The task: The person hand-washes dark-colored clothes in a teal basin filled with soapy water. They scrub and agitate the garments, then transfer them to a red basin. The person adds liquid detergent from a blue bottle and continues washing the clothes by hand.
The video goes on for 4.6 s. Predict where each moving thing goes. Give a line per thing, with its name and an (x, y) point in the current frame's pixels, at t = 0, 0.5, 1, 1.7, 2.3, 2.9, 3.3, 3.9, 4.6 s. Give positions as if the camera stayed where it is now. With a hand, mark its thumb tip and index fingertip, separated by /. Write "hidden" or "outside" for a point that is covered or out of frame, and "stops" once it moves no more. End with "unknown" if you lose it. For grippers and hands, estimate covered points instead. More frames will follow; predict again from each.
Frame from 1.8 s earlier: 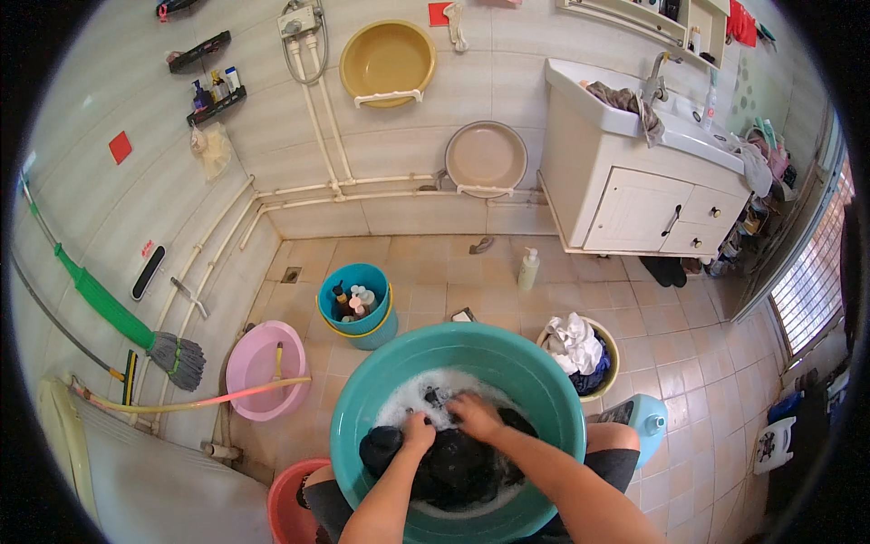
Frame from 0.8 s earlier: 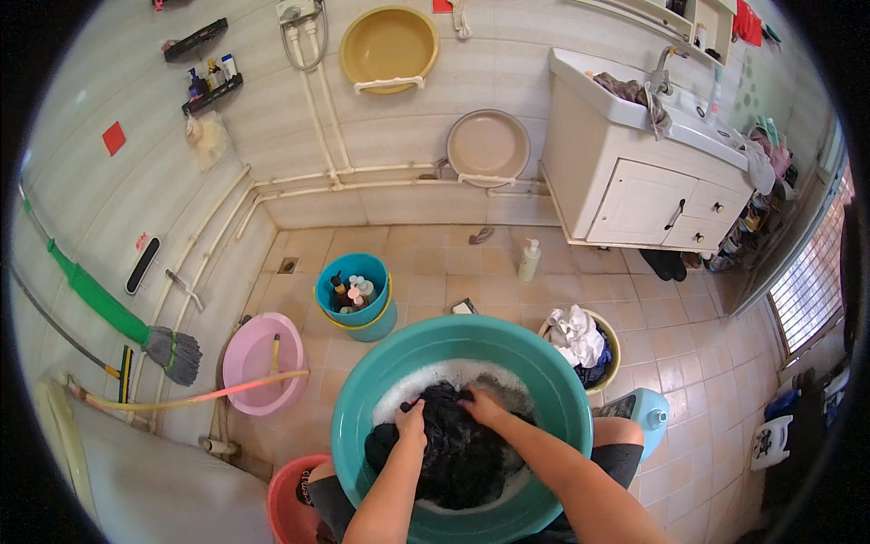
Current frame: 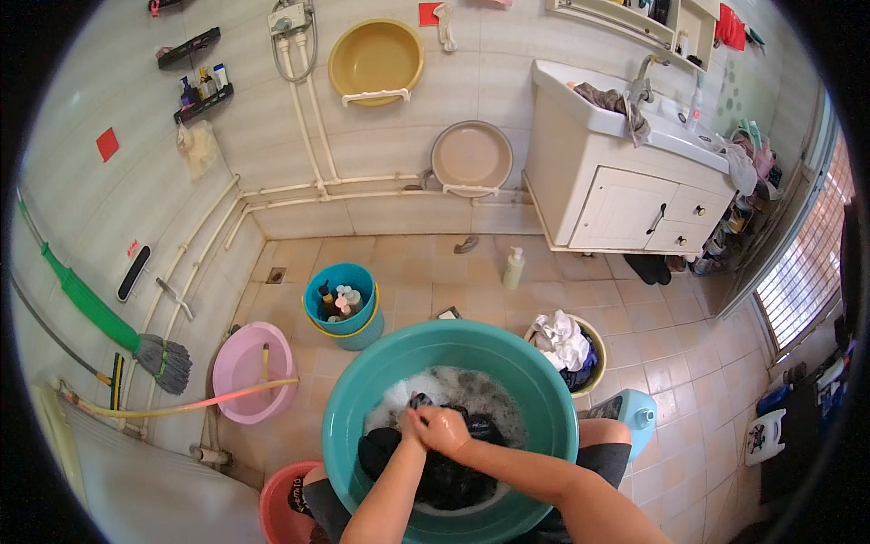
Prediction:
black garment: (449, 466) (453, 457) (454, 467) (454, 458) (452, 448) (454, 469) (453, 456) (453, 470) (453, 470)
left hand: (410, 396)/(422, 403) (414, 406)/(409, 411) (424, 393)/(430, 399) (416, 404)/(413, 404) (418, 390)/(412, 394) (417, 398)/(425, 395) (427, 402)/(411, 406) (425, 394)/(437, 397) (417, 404)/(432, 407)
right hand: (412, 413)/(420, 417) (455, 395)/(464, 391) (426, 397)/(432, 404) (449, 394)/(457, 390) (452, 379)/(460, 382) (412, 424)/(419, 417) (446, 401)/(459, 390) (419, 407)/(429, 411) (412, 428)/(421, 425)

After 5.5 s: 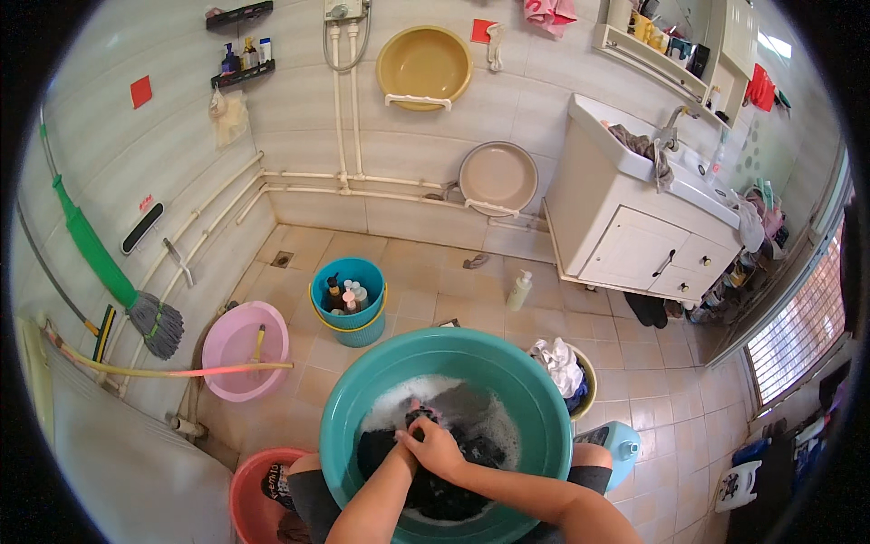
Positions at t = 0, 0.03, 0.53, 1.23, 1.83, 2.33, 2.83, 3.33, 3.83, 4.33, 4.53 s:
black garment: (442, 476) (440, 476) (443, 460) (435, 467) (446, 433) (440, 465) (441, 461) stops
left hand: (419, 403)/(429, 408) (420, 403)/(429, 408) (433, 440)/(418, 416) (438, 431)/(431, 414) (385, 389)/(385, 379) (425, 425)/(426, 411) (413, 397)/(422, 398) (427, 394)/(431, 404) (421, 393)/(427, 398) (425, 389)/(423, 399) (426, 409)/(408, 404)
right hand: (407, 429)/(417, 425) (405, 430)/(415, 429) (477, 410)/(475, 387) (467, 454)/(457, 442) (519, 385)/(532, 364) (440, 420)/(444, 405) (437, 400)/(447, 397) (443, 387)/(449, 400) (434, 407)/(446, 397) (453, 385)/(454, 391) (450, 415)/(460, 408)

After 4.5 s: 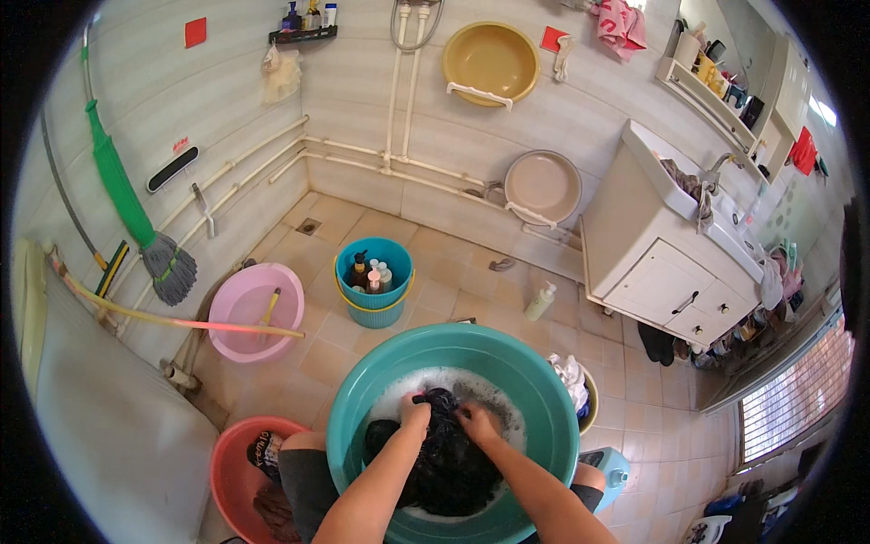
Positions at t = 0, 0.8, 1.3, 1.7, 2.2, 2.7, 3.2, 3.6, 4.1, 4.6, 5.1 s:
black garment: (446, 457) (452, 456) (444, 469) (451, 456) (444, 470) (445, 448) (440, 456) (474, 445) (431, 455) (444, 459) (438, 440)
left hand: (434, 403)/(415, 394) (446, 387)/(438, 391) (436, 386)/(449, 400) (449, 385)/(443, 392) (432, 386)/(446, 394) (437, 341)/(447, 349) (422, 415)/(405, 391) (410, 421)/(412, 402) (395, 479)/(392, 448) (403, 454)/(404, 422) (436, 389)/(415, 377)
right hand: (457, 412)/(467, 407) (471, 388)/(481, 391) (421, 423)/(427, 418) (472, 390)/(478, 394) (425, 415)/(433, 413) (471, 404)/(472, 415) (529, 412)/(523, 406) (576, 372)/(572, 353) (486, 479)/(491, 428) (507, 448)/(500, 432) (483, 392)/(489, 387)

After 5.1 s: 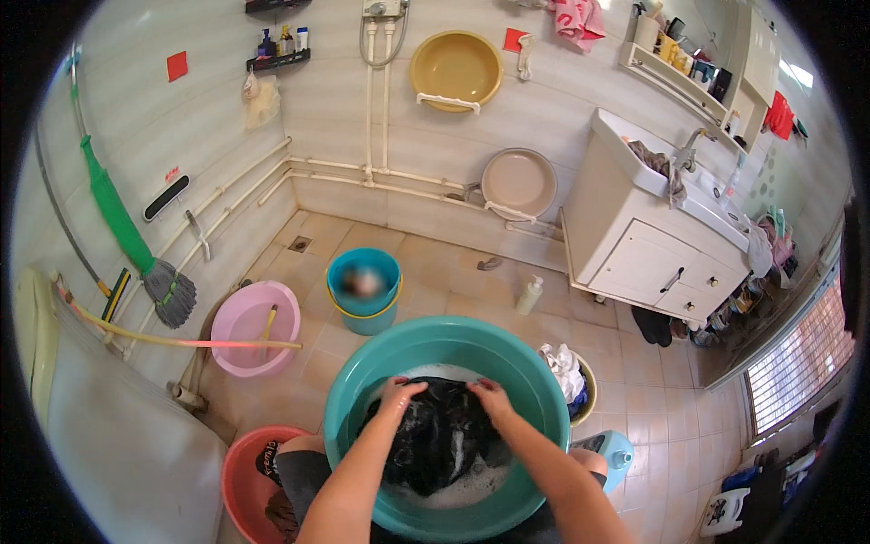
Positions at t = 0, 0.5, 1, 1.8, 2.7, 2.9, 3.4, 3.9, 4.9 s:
black garment: (432, 435) (432, 443) (437, 458) (436, 462) (435, 461) (438, 461) stops
left hand: (424, 385)/(405, 377) (413, 398)/(409, 396) (427, 388)/(435, 393) (422, 390)/(433, 395) (422, 392)/(434, 400) (426, 394)/(432, 406) (424, 391)/(423, 399) (437, 389)/(438, 398) (435, 393)/(429, 401)
right hand: (471, 384)/(477, 380) (443, 396)/(454, 383) (432, 388)/(440, 390) (410, 417)/(419, 419) (401, 428)/(414, 426) (427, 394)/(433, 396) (445, 403)/(459, 394) (443, 384)/(447, 391) (444, 385)/(451, 392)

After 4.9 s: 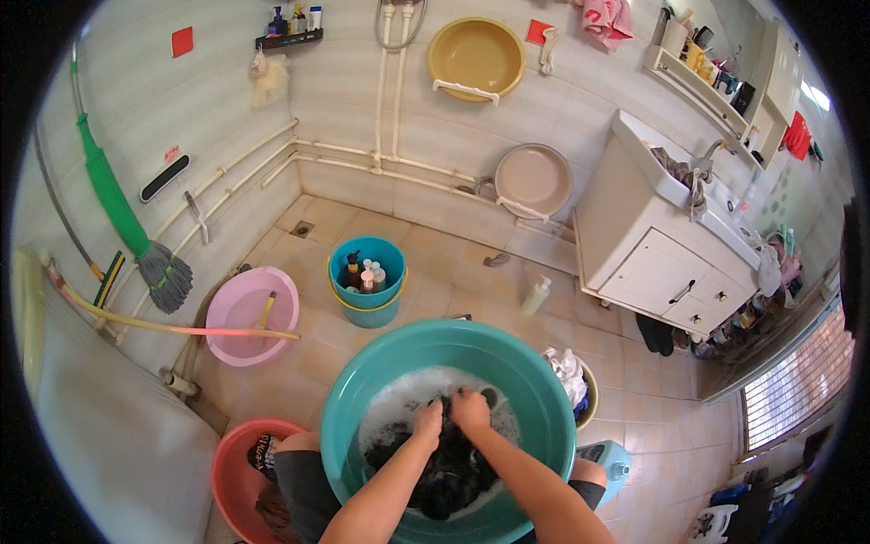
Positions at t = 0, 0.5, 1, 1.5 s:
left hand: (441, 396)/(434, 403) (425, 393)/(421, 398) (436, 391)/(429, 400) (422, 389)/(426, 403)
right hand: (451, 388)/(458, 395) (434, 410)/(446, 401) (458, 383)/(462, 394) (426, 416)/(438, 410)

